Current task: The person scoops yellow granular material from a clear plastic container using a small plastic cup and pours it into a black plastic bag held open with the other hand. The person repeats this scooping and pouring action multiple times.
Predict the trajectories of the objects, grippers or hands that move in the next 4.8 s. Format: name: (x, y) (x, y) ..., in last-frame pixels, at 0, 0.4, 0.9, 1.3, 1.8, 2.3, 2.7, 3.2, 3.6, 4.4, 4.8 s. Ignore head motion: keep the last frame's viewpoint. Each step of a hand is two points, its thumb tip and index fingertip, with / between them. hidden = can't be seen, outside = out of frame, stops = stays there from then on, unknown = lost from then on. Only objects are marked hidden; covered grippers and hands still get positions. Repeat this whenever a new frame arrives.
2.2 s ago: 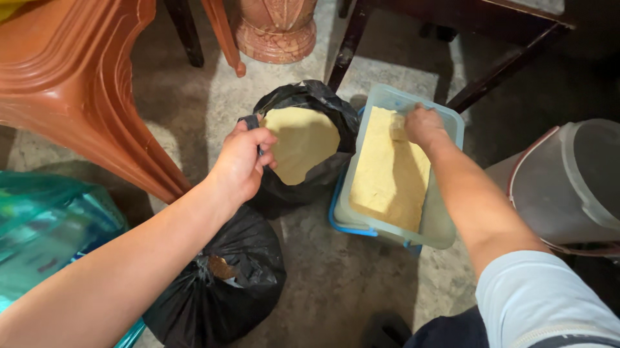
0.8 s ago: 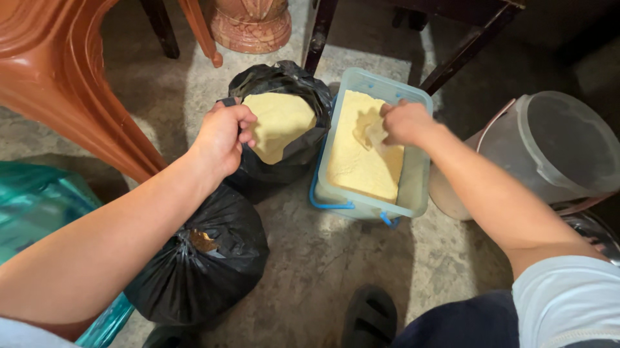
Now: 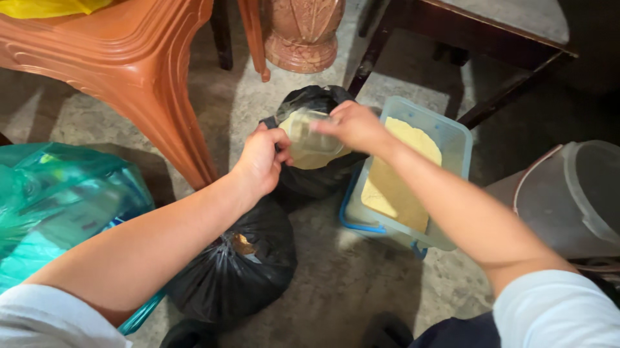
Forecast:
small clear cup with handle: (312, 132) (332, 130) (321, 143) (298, 152) (299, 143) (362, 127) (430, 150) (419, 154) (424, 136) (323, 134) (327, 147)
left hand: (287, 141)/(283, 130) (289, 153)/(287, 138) (289, 155)/(284, 143) (289, 153)/(285, 139) (285, 146)/(281, 131) (289, 143)/(284, 128) (294, 143)/(289, 127) (295, 142)/(290, 128) (294, 143)/(287, 129) (294, 150)/(290, 139) (294, 150)/(288, 141)
right hand: (314, 134)/(321, 129) (340, 139)/(344, 128) (320, 143)/(322, 140) (295, 169)/(293, 162) (313, 149)/(312, 151) (388, 129)/(386, 132) (435, 148)/(439, 146) (416, 169)/(425, 148) (430, 127)/(432, 128) (326, 138)/(328, 127) (327, 157)/(332, 146)

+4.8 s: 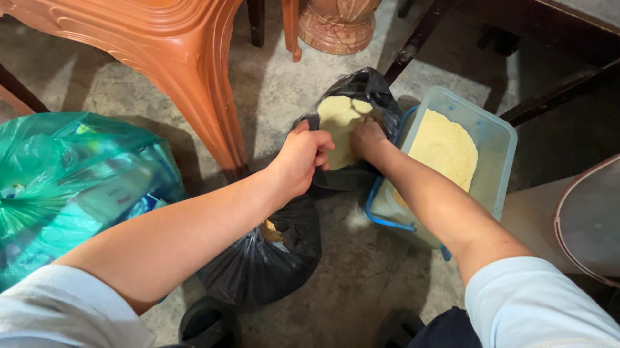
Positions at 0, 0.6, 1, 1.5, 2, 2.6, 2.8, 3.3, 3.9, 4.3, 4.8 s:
small clear cup with handle: (355, 138) (338, 142) (326, 144) (371, 126) (476, 135) (466, 144) (474, 125) (335, 132) (337, 120) (323, 135) (320, 139)
open black plastic bag of yellow grain: (347, 133) (351, 133) (351, 134) (345, 137) (354, 138) (354, 138) (352, 138) (355, 143) (370, 136) stops
left hand: (329, 143)/(323, 133) (326, 138)/(319, 127) (322, 136)/(314, 125) (321, 134)/(315, 122) (328, 134)/(320, 113) (333, 132)/(326, 117) (332, 130)/(323, 119) (319, 133)/(312, 122) (336, 145)/(317, 136) (338, 130)/(323, 123) (333, 129)/(323, 109)
right hand: (354, 149)/(360, 138) (316, 156)/(325, 162) (336, 133)/(332, 140) (400, 112)/(401, 123) (485, 138)/(498, 140) (464, 165)/(476, 151) (485, 119)/(488, 126) (338, 125)/(358, 135) (333, 113)/(337, 114) (320, 138)/(325, 131) (314, 146)/(312, 142)

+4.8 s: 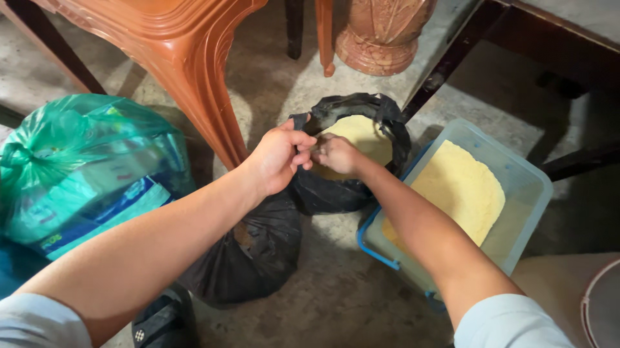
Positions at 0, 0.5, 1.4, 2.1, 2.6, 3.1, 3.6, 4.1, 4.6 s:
small clear cup with handle: (319, 152) (328, 146) (484, 151) (464, 182) (477, 164) (347, 134) (368, 148) hidden hidden
open black plastic bag of yellow grain: (349, 155) (342, 159) (338, 158) (338, 157) (332, 158) (327, 164) (332, 157) (326, 150) (332, 145)
left hand: (310, 142)/(306, 121) (303, 140)/(295, 131) (313, 140)/(305, 135) (311, 146)/(309, 136) (311, 147)/(310, 136) (305, 142)/(303, 133) (311, 142)/(309, 131) (316, 142)/(315, 132) (316, 146)/(317, 125)
right hand: (310, 157)/(311, 153) (343, 144)/(340, 147) (525, 147)/(517, 159) (457, 189)/(474, 183) (484, 152)/(504, 157) (356, 122)/(360, 133) (372, 134)/(378, 137) (371, 139)/(376, 134) (342, 131)/(348, 131)

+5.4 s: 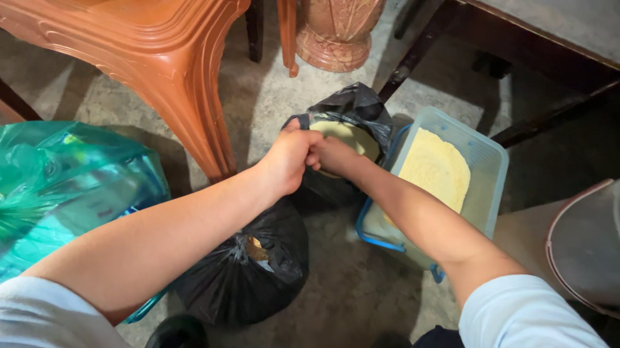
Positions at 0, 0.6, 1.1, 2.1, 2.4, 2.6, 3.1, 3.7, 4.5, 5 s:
small clear cup with handle: hidden (318, 149) (347, 137) (454, 187) (442, 199) (444, 201) (446, 186) (329, 143) hidden hidden
open black plastic bag of yellow grain: (341, 147) (339, 153) (338, 166) (351, 162) (352, 162) (352, 162) (346, 160) (344, 159) (336, 148) (340, 152)
left hand: (321, 142)/(313, 128) (302, 107)/(304, 122) (309, 112)/(308, 125) (335, 127)/(322, 128) (335, 129)/(321, 129) (333, 130)/(321, 131) (329, 129)/(317, 131) (317, 127)/(310, 137) stops
right hand: (309, 155)/(309, 161) (333, 155)/(329, 144) (370, 142)/(366, 138) (462, 186)/(467, 177) (436, 195)/(441, 188) (443, 198)/(453, 189) (450, 174)/(449, 170) (333, 146)/(336, 140) (314, 160)/(315, 162) (319, 164)/(313, 168)

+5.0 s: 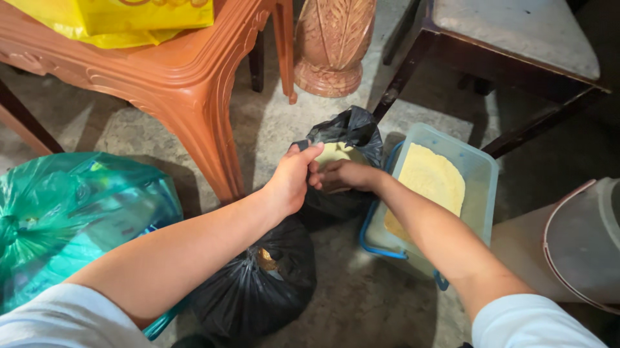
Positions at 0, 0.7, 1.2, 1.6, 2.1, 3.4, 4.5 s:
small clear cup with handle: hidden (351, 156) (413, 141) (462, 165) (446, 181) (333, 156) hidden
open black plastic bag of yellow grain: (339, 164) (345, 174) (344, 172) (351, 173) (353, 172) (354, 166) (347, 167)
left hand: (320, 146)/(310, 151) (324, 143)/(314, 150) (322, 142)/(317, 149) (329, 145)/(321, 148) (337, 148)/(328, 152) (315, 135)/(321, 153) (316, 137)/(316, 152)
right hand: (321, 177)/(316, 182) (373, 149)/(377, 156) (448, 130)/(443, 138) (484, 158)/(479, 159) (445, 189)/(450, 183) (336, 170)/(336, 156) (321, 172)/(316, 177)

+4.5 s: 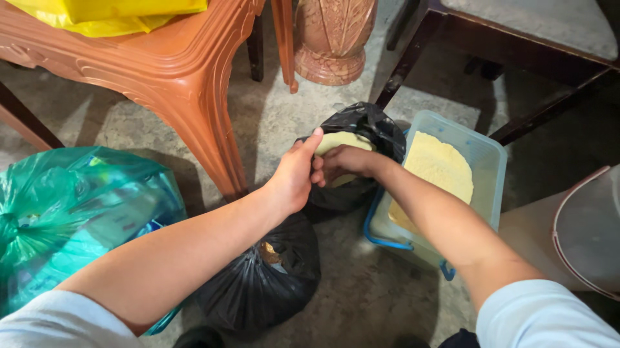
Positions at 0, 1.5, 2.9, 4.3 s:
small clear cup with handle: hidden (474, 146) (347, 136) hidden
left hand: (318, 131)/(318, 146) (327, 131)/(322, 145) (310, 122)/(319, 136) (317, 130)/(322, 150)
right hand: (324, 166)/(318, 172) (491, 138)/(492, 144) (359, 122)/(362, 132) (313, 163)/(312, 166)

